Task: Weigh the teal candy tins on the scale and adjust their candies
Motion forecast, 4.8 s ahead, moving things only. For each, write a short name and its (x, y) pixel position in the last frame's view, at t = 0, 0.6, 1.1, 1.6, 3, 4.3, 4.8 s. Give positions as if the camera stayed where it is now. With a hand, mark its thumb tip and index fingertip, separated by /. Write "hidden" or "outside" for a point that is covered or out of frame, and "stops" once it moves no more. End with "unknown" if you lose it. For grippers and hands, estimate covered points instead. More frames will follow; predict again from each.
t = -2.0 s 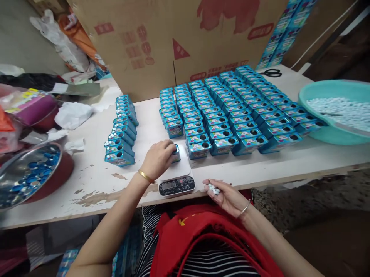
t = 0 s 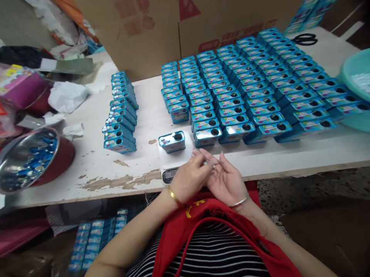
left hand: (212, 172)/(214, 167) (201, 156)/(201, 154) (176, 135)/(178, 135) (188, 194)/(196, 187) (170, 159)/(166, 139) unknown
right hand: (217, 156)/(203, 148) (227, 157)/(215, 152) (236, 156)/(226, 153) unknown

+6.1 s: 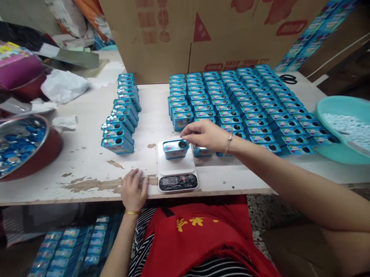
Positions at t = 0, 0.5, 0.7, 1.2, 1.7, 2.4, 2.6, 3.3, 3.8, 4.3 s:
teal candy tin: (175, 148) (175, 148) (175, 148) (175, 148) (182, 125) stops
teal candy tin: (117, 144) (117, 144) (117, 144) (117, 144) (117, 144) (115, 139) (140, 151) (145, 155) stops
handful of white candies: hidden (212, 161) (208, 167) (206, 182) hidden hidden hidden (188, 187) hidden hidden
left hand: (146, 179)/(143, 172) (147, 179)/(144, 172) (147, 179)/(144, 172) (176, 157)/(170, 136) (181, 129)/(180, 117) (115, 148)/(115, 148) (137, 154)/(135, 154) (120, 175)/(120, 173) (119, 180)/(121, 177) (119, 180)/(120, 178)
right hand: (183, 138)/(182, 141) (210, 156)/(208, 155) (205, 161)/(204, 163) (201, 174)/(197, 175) (203, 169)/(198, 167) (170, 170)/(163, 167) (169, 168)/(166, 163) (185, 182)/(184, 183) (151, 155)/(151, 154) (145, 152)/(140, 149)

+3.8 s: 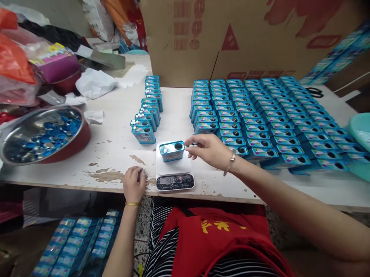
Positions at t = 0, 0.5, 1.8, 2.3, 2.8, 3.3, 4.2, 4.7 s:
handful of white candies: hidden hidden hidden hidden hidden (180, 141) (200, 147) hidden
right hand: (185, 150)/(184, 148) (175, 147)/(170, 143) unknown

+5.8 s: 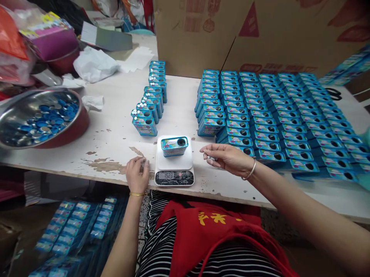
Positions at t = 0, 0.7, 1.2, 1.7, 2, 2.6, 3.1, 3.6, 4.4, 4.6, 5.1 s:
teal candy tin: (174, 146) (174, 146) (174, 146) (174, 146) (174, 146) (214, 128) stops
teal candy tin: (145, 126) (145, 126) (145, 126) (145, 126) (145, 126) (145, 126) (143, 122) (177, 142) (173, 145) stops
handful of white candies: (209, 158) (208, 155) (207, 153) (210, 181) (212, 181) (212, 180) (213, 181) (210, 177) (216, 170) hidden hidden
left hand: (148, 162)/(147, 160) (148, 161)/(146, 159) (148, 162)/(147, 160) (149, 161)/(147, 159) (171, 157)/(160, 135) (210, 133)/(212, 118) (144, 126)/(145, 124) (181, 143)/(178, 143) (146, 164)/(144, 163) stops
right hand: (204, 153)/(202, 151) (181, 139)/(174, 136) (203, 147)/(200, 144) (206, 171)/(205, 174) (209, 170)/(205, 173) (212, 168)/(204, 171) (211, 169)/(203, 171) (208, 172)/(208, 170) (210, 169)/(208, 166) (194, 147)/(193, 146) (183, 143)/(178, 140)

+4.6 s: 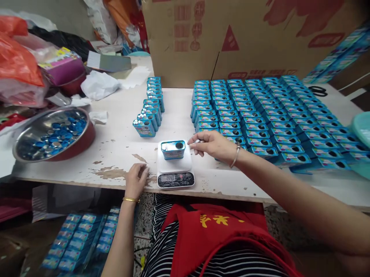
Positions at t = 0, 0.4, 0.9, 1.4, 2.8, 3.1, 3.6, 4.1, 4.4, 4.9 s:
handful of white candies: hidden hidden hidden hidden hidden hidden outside (299, 124) (208, 124) (179, 132)
left hand: (148, 169)/(147, 168) (147, 169)/(147, 168) (147, 169)/(148, 167) (152, 163)/(151, 154) unknown
right hand: (189, 148)/(188, 147) (180, 145)/(175, 144) (174, 138)/(170, 137) (228, 162)/(225, 162) outside unknown

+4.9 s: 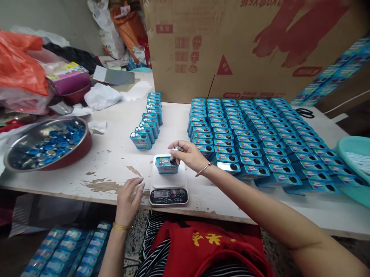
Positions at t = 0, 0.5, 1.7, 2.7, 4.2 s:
teal candy tin: (167, 164) (167, 164) (167, 164) (167, 164) (207, 156)
handful of white candies: (175, 149) (174, 159) hidden (210, 197) (216, 202)
left hand: (143, 186)/(144, 181) (143, 187)/(144, 183) (143, 186)/(145, 183) (143, 180)/(144, 176) (197, 155)/(197, 142)
right hand: (171, 152)/(169, 150) (176, 160)/(170, 163) (171, 156)/(175, 162) (203, 187)/(203, 188) (209, 189)/(205, 194)

